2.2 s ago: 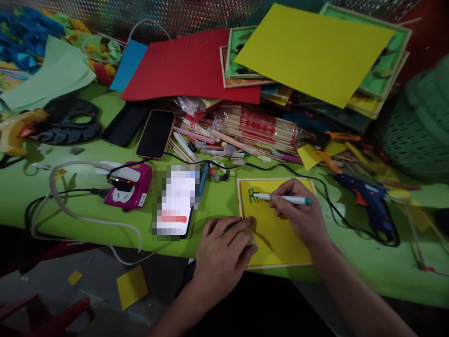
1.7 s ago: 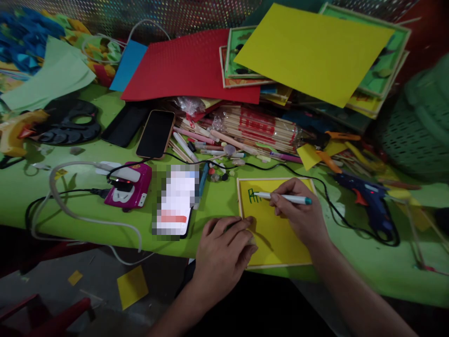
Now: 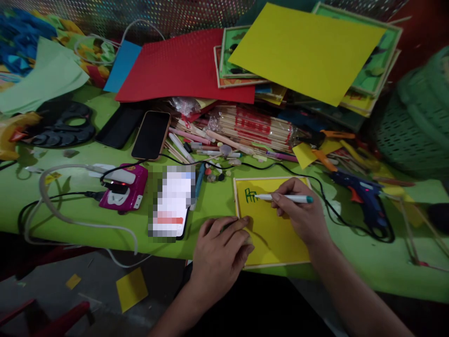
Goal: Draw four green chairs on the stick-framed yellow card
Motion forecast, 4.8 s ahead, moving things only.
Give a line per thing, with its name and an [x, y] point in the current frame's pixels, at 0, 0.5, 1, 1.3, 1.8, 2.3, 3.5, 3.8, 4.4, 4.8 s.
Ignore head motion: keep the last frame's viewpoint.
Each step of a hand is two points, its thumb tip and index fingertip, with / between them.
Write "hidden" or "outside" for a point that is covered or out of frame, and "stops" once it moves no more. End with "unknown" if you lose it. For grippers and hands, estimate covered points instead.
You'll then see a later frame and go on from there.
right hand: [271, 193]/[279, 198] [271, 192]/[280, 196] [273, 191]/[280, 195] [272, 191]/[280, 195] [269, 194]/[272, 190] [265, 194]/[270, 195] stops

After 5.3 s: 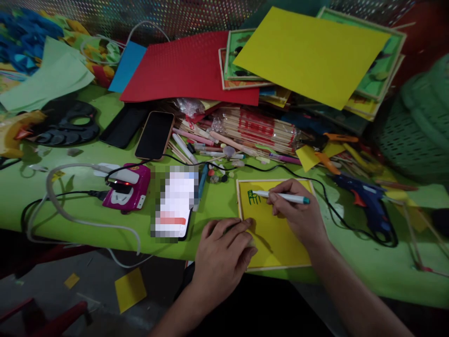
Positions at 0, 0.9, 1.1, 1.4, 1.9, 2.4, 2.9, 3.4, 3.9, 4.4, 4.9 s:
white marker with green end: [281, 197] [282, 199] [280, 199] [280, 198] [287, 196] [303, 191] [283, 196] stops
right hand: [268, 193]/[274, 195] [269, 197]/[274, 197] [268, 196]/[272, 197] [267, 197]/[272, 197] [276, 193]/[279, 194] [293, 192]/[295, 184] [271, 194]/[277, 193] [267, 195]/[272, 195] [265, 194]/[271, 194] [268, 193]/[273, 193] [270, 192]/[276, 193]

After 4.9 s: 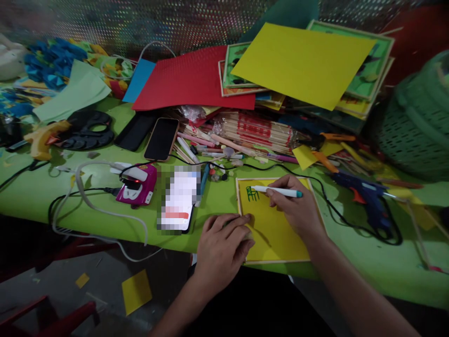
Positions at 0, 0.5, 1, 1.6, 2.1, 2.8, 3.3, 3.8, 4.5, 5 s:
white marker with green end: [276, 191] [282, 189] [329, 187] [316, 189] [319, 189] [312, 192] [309, 191] [308, 192] [311, 194] [313, 197]
left hand: [251, 239]/[251, 235] [251, 238]/[250, 236] [249, 237]/[251, 235] [251, 210]/[251, 205] [236, 176]/[240, 171] [256, 237]/[262, 228] stops
right hand: [267, 189]/[273, 190] [273, 186]/[279, 187] [316, 185]/[315, 179] [305, 186]/[304, 187] [310, 186]/[308, 186] [299, 191]/[302, 190] [297, 190]/[300, 190] [296, 190]/[298, 191] [298, 193]/[302, 195] [299, 196]/[304, 198]

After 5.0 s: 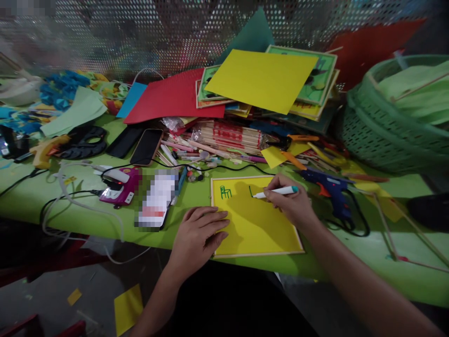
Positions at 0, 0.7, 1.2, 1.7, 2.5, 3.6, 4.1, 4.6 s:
white marker with green end: [276, 192] [273, 187] [274, 190] [275, 192] [313, 174] [271, 190] [301, 201] [348, 219]
stick-framed yellow card: [253, 214] [253, 214] [253, 214] [253, 214] [253, 204] [209, 195] [245, 214] [246, 216]
left hand: [224, 232]/[231, 223] [224, 233]/[231, 224] [224, 232]/[231, 224] [225, 232]/[231, 224] [229, 240]/[232, 221] [150, 264]/[162, 244] [194, 266]/[198, 244] [232, 262]/[229, 238]
right hand: [264, 192]/[269, 194] [262, 186]/[267, 188] [263, 188]/[269, 190] [263, 190]/[269, 192] [308, 169]/[303, 165] [264, 197]/[257, 187] unknown

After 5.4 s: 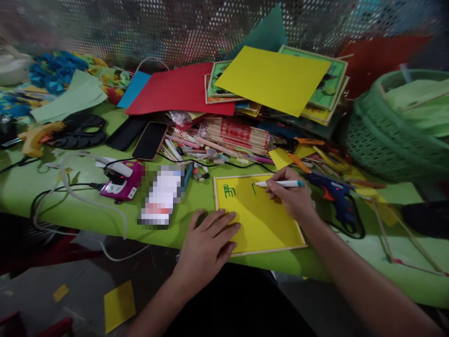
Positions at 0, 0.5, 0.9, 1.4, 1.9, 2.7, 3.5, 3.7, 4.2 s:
left hand: [231, 238]/[241, 227] [226, 231]/[240, 224] stops

